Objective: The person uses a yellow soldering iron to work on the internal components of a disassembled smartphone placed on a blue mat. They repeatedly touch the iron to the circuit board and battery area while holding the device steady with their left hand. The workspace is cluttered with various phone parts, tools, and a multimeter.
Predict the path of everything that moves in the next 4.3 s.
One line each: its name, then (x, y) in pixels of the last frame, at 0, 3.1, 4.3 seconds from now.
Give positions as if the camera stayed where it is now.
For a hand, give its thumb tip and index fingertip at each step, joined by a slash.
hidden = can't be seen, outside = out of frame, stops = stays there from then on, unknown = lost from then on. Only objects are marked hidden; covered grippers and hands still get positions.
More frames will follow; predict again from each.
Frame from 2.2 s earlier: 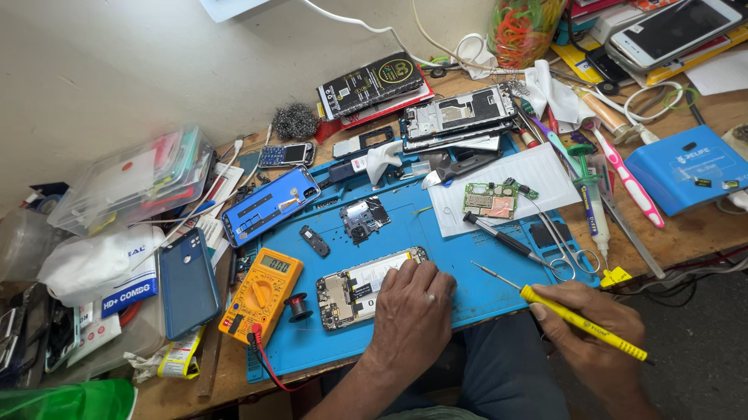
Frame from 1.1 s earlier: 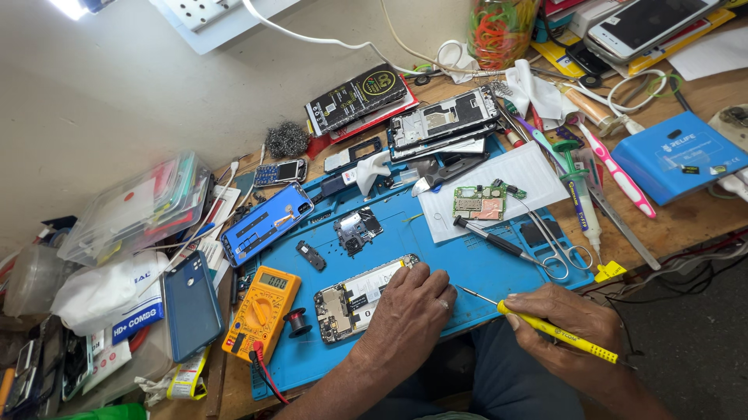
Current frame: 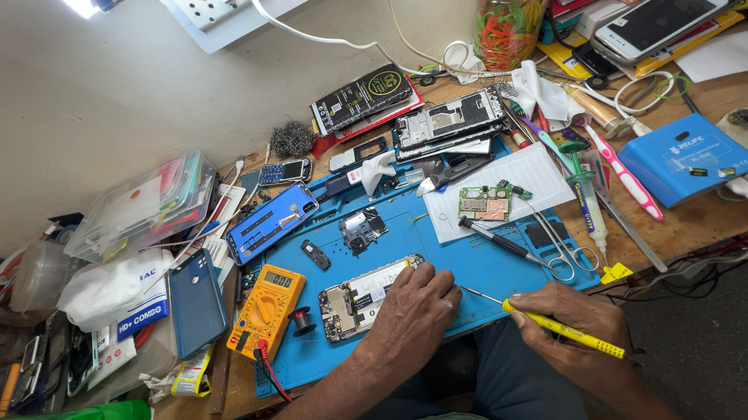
yellow soldering iron: (547, 322) (547, 35) (513, 324)
tangled coil of solder wire: (593, 166) (593, 166) (455, 273)
left hand: (442, 307)/(450, 297) (361, 331)/(359, 327) (346, 344)/(339, 337)
right hand: (515, 315)/(515, 298) (511, 69)/(520, 4) (481, 321)/(483, 290)

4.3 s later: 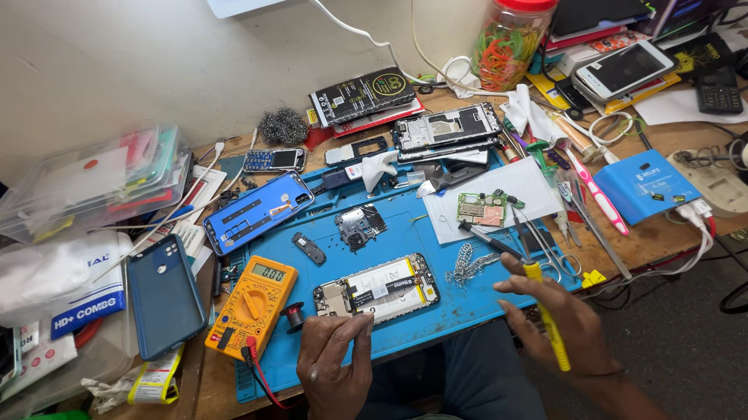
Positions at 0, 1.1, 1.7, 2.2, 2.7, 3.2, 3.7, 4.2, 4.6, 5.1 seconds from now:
yellow soldering iron: (543, 306) (481, 306) (519, 279) (470, 268) (486, 282) (593, 293) (570, 328) (565, 328) stops
tangled coil of solder wire: (464, 265) (480, 258) (471, 261) (440, 211) (462, 222) stops
right hand: (507, 305)/(520, 273) (467, 313)/(460, 274) (485, 277)/(486, 245) (465, 273)/(440, 238) (485, 287)/(463, 265) (571, 286)/(562, 256) (536, 310)/(541, 294) stops

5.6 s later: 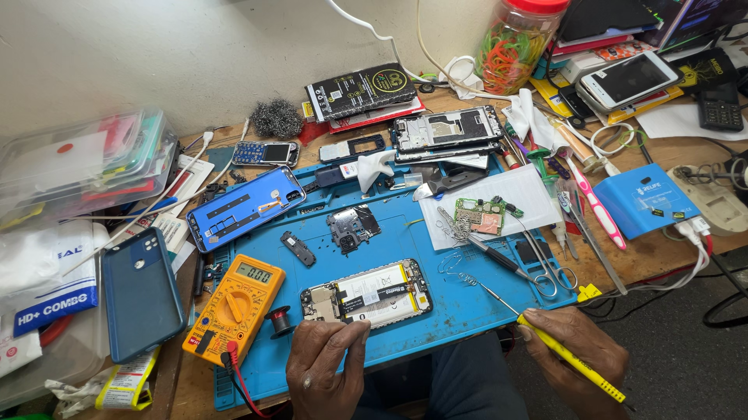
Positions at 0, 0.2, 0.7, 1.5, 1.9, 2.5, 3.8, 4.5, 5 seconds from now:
yellow soldering iron: (555, 345) (553, 345) (555, 346) (568, 343) (545, 330) (523, 313) (519, 299) (500, 311) (495, 309)
left hand: (365, 334)/(364, 325) (365, 334)/(364, 324) (365, 333)/(363, 324) (365, 332)/(364, 321) (395, 293)/(396, 286) (402, 285)/(409, 279) (402, 286)/(407, 279) (397, 291)/(401, 286) (394, 292)/(401, 284)
right hand: (524, 330)/(530, 313) (523, 331)/(529, 314) (526, 329)/(532, 314) (538, 327)/(544, 313) (523, 315)/(527, 300) (497, 297)/(501, 277) (496, 288)/(500, 268) (471, 295)/(471, 283) (465, 294)/(464, 282)

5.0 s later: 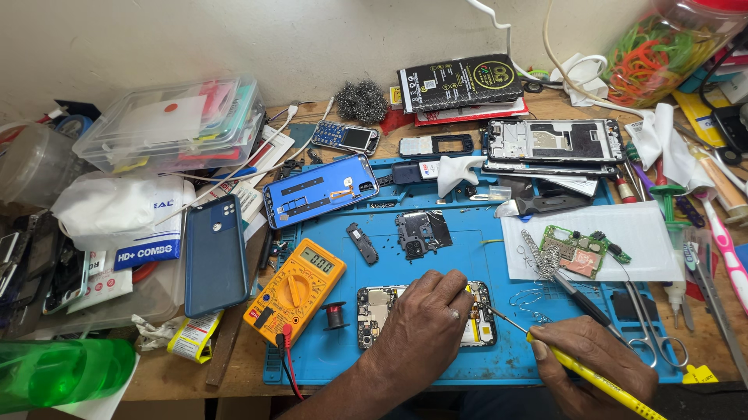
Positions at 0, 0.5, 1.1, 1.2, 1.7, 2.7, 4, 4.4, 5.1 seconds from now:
yellow soldering iron: (573, 365) (574, 363) (610, 348) (610, 335) (591, 341) (592, 338) (587, 340) stops
right hand: (538, 337)/(540, 324) (540, 333)/(542, 322) (563, 327)/(564, 310) (566, 323)/(567, 306) (549, 324)/(546, 309) (550, 324)/(546, 308) (545, 324)/(542, 309) stops

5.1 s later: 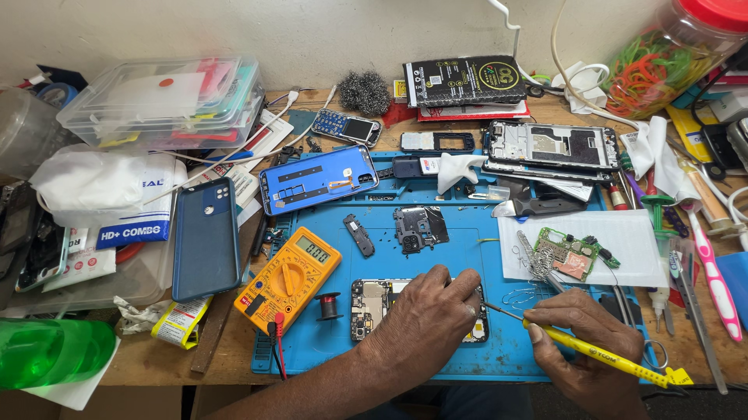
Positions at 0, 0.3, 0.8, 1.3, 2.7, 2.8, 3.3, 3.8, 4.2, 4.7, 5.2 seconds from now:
yellow soldering iron: (577, 345) (577, 344) (581, 342) (582, 341) (578, 343) (577, 343) (581, 342) (578, 345) (587, 342) (593, 342) (552, 333)
left hand: (458, 313)/(456, 306) (459, 314)/(455, 306) (458, 311)/(455, 307) (458, 308)/(458, 306) (458, 311)/(458, 305) (458, 310)/(458, 305) (457, 309)/(461, 303) (459, 311)/(460, 306) (459, 310)/(460, 305) (455, 309)/(462, 305) (382, 311)/(379, 306)
right hand: (535, 326)/(534, 313) (535, 325)/(534, 312) (538, 324)/(537, 311) (540, 323)/(539, 310) (534, 324)/(533, 311) (534, 324)/(533, 310) (536, 324)/(536, 311) (534, 325)/(534, 312) (545, 325)/(544, 312) (553, 324)/(553, 312) (537, 323)/(536, 311)

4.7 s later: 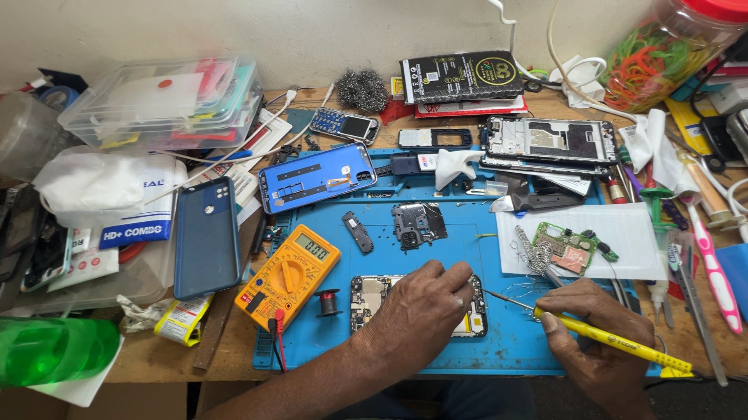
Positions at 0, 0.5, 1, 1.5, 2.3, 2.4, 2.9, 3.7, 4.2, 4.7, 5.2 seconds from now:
yellow soldering iron: (587, 330) (548, 323) (556, 320) (440, 331) (570, 331) (613, 346) (645, 401) (637, 396) (503, 320) (460, 295) (460, 294)
opened smartphone with white battery: (418, 306) (404, 314) (404, 314) (403, 305) (407, 301) (403, 302) (403, 303) (405, 302) (403, 306) (392, 302) (394, 303)
left hand: (450, 302)/(457, 299) (376, 306)/(373, 302) (349, 321)/(356, 303) (354, 347)/(359, 311) (364, 351)/(370, 321) (363, 349)/(369, 319) (370, 345)/(371, 316) (371, 346)/(374, 318) (375, 367)/(371, 324) stops
right hand: (547, 314)/(546, 302) (532, 314)/(531, 302) (554, 314)/(552, 307) (427, 353)/(417, 318) (570, 320)/(580, 301) (592, 330)/(601, 313) (605, 367)/(610, 353) (599, 364)/(601, 353) (478, 310)/(472, 296) (428, 301)/(422, 292) (429, 300)/(421, 292)

